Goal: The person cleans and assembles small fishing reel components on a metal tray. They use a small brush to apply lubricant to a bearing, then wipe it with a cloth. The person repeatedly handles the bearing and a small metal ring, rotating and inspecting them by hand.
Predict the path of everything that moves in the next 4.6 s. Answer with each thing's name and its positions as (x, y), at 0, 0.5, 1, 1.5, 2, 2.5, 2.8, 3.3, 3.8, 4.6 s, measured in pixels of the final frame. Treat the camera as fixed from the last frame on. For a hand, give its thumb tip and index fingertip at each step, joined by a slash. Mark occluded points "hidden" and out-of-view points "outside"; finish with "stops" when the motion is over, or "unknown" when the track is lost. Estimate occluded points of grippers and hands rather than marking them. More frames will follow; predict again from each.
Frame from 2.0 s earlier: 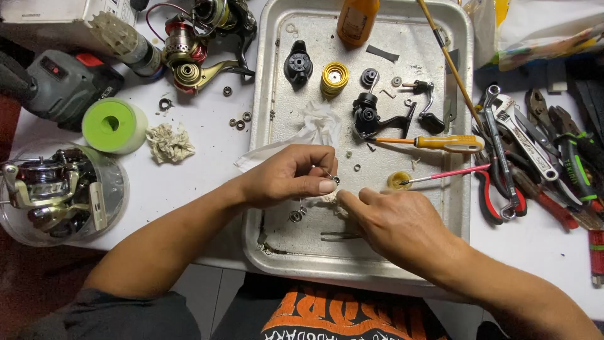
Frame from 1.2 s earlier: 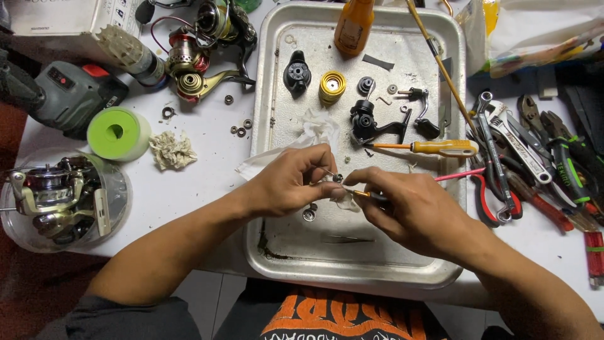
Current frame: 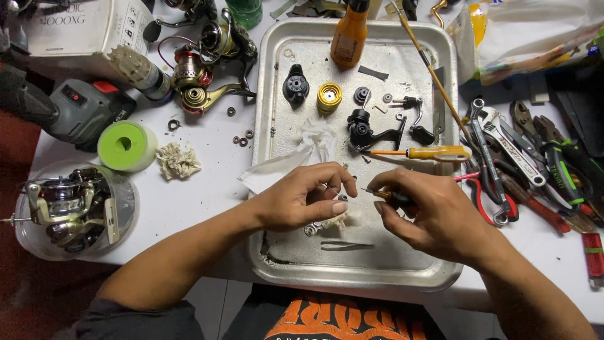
silver bail wire with line roller ends: (342, 198) (355, 197) (355, 200) (355, 203) (334, 188) (336, 191) (321, 168) (315, 151) (329, 165) (331, 171)
small black and orange screwdriver: (393, 197) (387, 199) (382, 201) (388, 185) (349, 221) (349, 221) (348, 225) (358, 230) stops
gray-green sandpaper strip: (373, 73) (373, 73) (373, 73) (373, 73) (373, 73) (373, 73) (373, 73) (373, 73) (373, 73) (385, 76)
left hand: (345, 207)/(323, 202) (347, 193)/(349, 208) (346, 206)/(362, 204) (349, 202)/(367, 203) (325, 179)/(343, 194) (324, 184)/(343, 195) (307, 164)/(323, 175) (304, 156)/(310, 151) (320, 165)/(334, 162) (320, 170)/(333, 170)
right hand: (375, 206)/(368, 187) (366, 206)/(362, 189) (366, 201)/(369, 204) (391, 187)/(376, 178) (348, 230)/(337, 211) (347, 227)/(349, 221) (338, 230)/(342, 212) (442, 142)/(440, 152) (421, 118)/(432, 112) (406, 92)/(403, 87)

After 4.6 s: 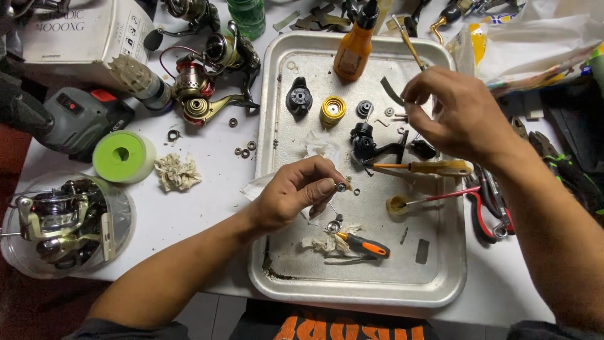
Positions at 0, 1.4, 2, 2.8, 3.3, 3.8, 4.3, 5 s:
silver bail wire with line roller ends: (341, 187) (356, 205) (359, 200) (363, 204) (365, 202) (365, 201) (365, 201) (364, 207)
gray-green sandpaper strip: (393, 93) hidden (370, 212) (381, 216) (381, 214) (381, 213) (380, 213) (378, 217)
left hand: (330, 186)/(342, 186) (347, 200)/(357, 196) (347, 201)/(353, 197) (354, 208)/(359, 204) (357, 210)/(362, 206) (358, 212)/(363, 206) (358, 213)/(363, 207) (353, 213)/(361, 207)
right hand: (412, 109)/(409, 103) (401, 181)/(405, 179) (375, 203)/(372, 198) (374, 199)/(367, 192) (374, 200)/(366, 191) (376, 198)/(368, 191) (375, 198)/(370, 193) (373, 202)/(366, 198)

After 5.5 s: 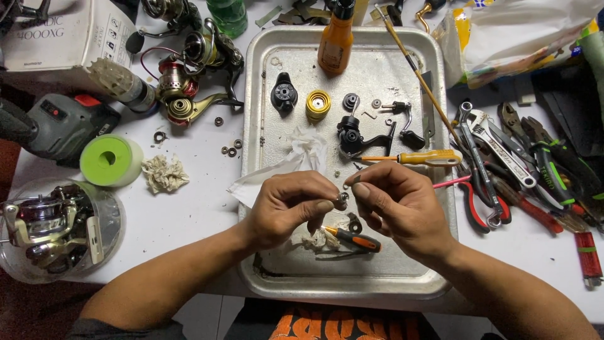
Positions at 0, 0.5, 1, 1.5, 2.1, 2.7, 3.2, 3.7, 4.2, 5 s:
silver bail wire with line roller ends: (343, 197) (343, 201) (336, 199) (338, 203) (342, 214) (347, 234) (346, 235) stops
gray-green sandpaper strip: (355, 217) (347, 189) (345, 192) (345, 192) (341, 204) (337, 224) (334, 227) (332, 229) (351, 201) (331, 221)
left hand: (331, 203)/(338, 198) (329, 203)/(337, 203) (335, 208)/(339, 199) (336, 206)/(344, 200) (338, 209)/(347, 212) (339, 229)/(347, 235) (339, 228)/(346, 236) (342, 230)/(344, 240) (339, 228)/(345, 233) (337, 226)/(345, 228)
right hand: (360, 189)/(352, 183) (356, 191)/(348, 185) (350, 200)/(344, 193) (350, 199)/(346, 194) (348, 207)/(343, 202) (344, 221)/(343, 217) (343, 225)/(342, 219) (341, 226)/(339, 218) (366, 196)/(360, 185) (341, 219)/(333, 204)

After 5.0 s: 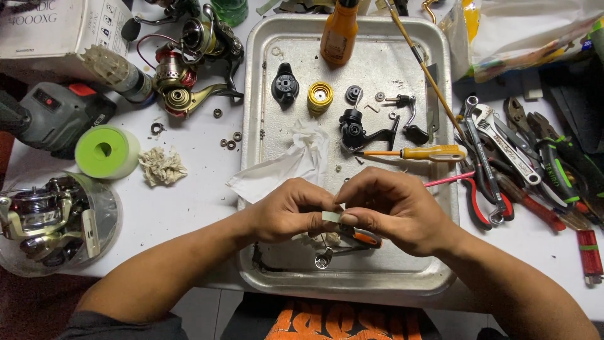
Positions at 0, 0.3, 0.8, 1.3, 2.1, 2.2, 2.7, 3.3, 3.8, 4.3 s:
silver bail wire with line roller ends: (343, 229) (343, 232) (317, 255) (318, 256) (346, 234) (346, 233) (345, 229) (344, 229) (346, 222) (341, 223)
gray-green sandpaper strip: (332, 217) (331, 222) (330, 227) (331, 227) (333, 223) (331, 222) (330, 218) (333, 218) (362, 187) (353, 200)
left hand: (337, 222)/(346, 224) (338, 227)/(347, 231) (341, 230)/(344, 236) (341, 229)/(345, 237) (341, 226)/(351, 230) (341, 226)/(351, 229) (338, 220)/(348, 224) stops
right hand: (342, 215)/(334, 199) (341, 218)/(335, 202) (339, 224)/(331, 206) (341, 223)/(333, 207) (341, 222)/(333, 206) (341, 218)/(333, 204) (338, 216)/(330, 200) (339, 216)/(330, 200) (377, 183)/(370, 166) (370, 200)/(358, 189)

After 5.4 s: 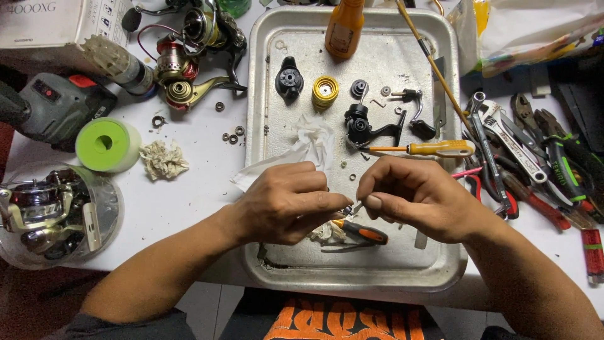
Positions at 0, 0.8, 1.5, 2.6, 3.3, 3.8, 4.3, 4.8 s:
silver bail wire with line roller ends: (346, 211) (347, 214) (344, 215) (367, 184) (372, 183) (361, 172) (363, 181) (363, 191)
gray-green sandpaper strip: (358, 207) (350, 214) (351, 213) (371, 174) (362, 174) (372, 159) (362, 171) (356, 181)
left hand: (341, 211)/(348, 206) (343, 211)/(351, 214) (344, 214)/(348, 217) (371, 181)/(385, 184) (372, 177)/(378, 185) (359, 168)/(367, 177) (359, 173)/(369, 181) (358, 180)/(370, 189)
right hand: (371, 202)/(365, 200) (356, 212)/(356, 202) (356, 219)/(355, 208) (375, 176)/(372, 176) (372, 171)/(382, 170) (384, 164)/(378, 157) (370, 173)/(369, 170) (367, 182)/(365, 179)

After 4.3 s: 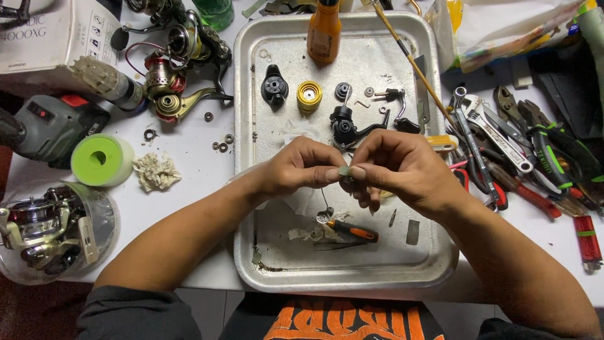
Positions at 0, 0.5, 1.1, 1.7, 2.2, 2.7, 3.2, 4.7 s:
silver bail wire with line roller ends: (346, 180) (348, 190) (343, 179) (345, 184) (345, 192) (347, 195) (343, 176) (348, 154)
gray-green sandpaper strip: (344, 171) (340, 181) (347, 169) (340, 175) (340, 184) (344, 189) (368, 144) (363, 151)
left hand: (342, 173)/(352, 180) (342, 180)/(355, 188) (338, 171)/(348, 183) (341, 176)/(351, 185) (341, 181)/(352, 190) (347, 186)/(357, 197) (336, 171)/(346, 180) (340, 164)/(359, 152)
right hand: (352, 172)/(352, 169) (350, 182)/(349, 179) (357, 167)/(358, 166) (352, 173)/(350, 172) (348, 185)/(349, 179) (351, 189)/(353, 186) (379, 145)/(379, 140) (380, 153)/(376, 149)

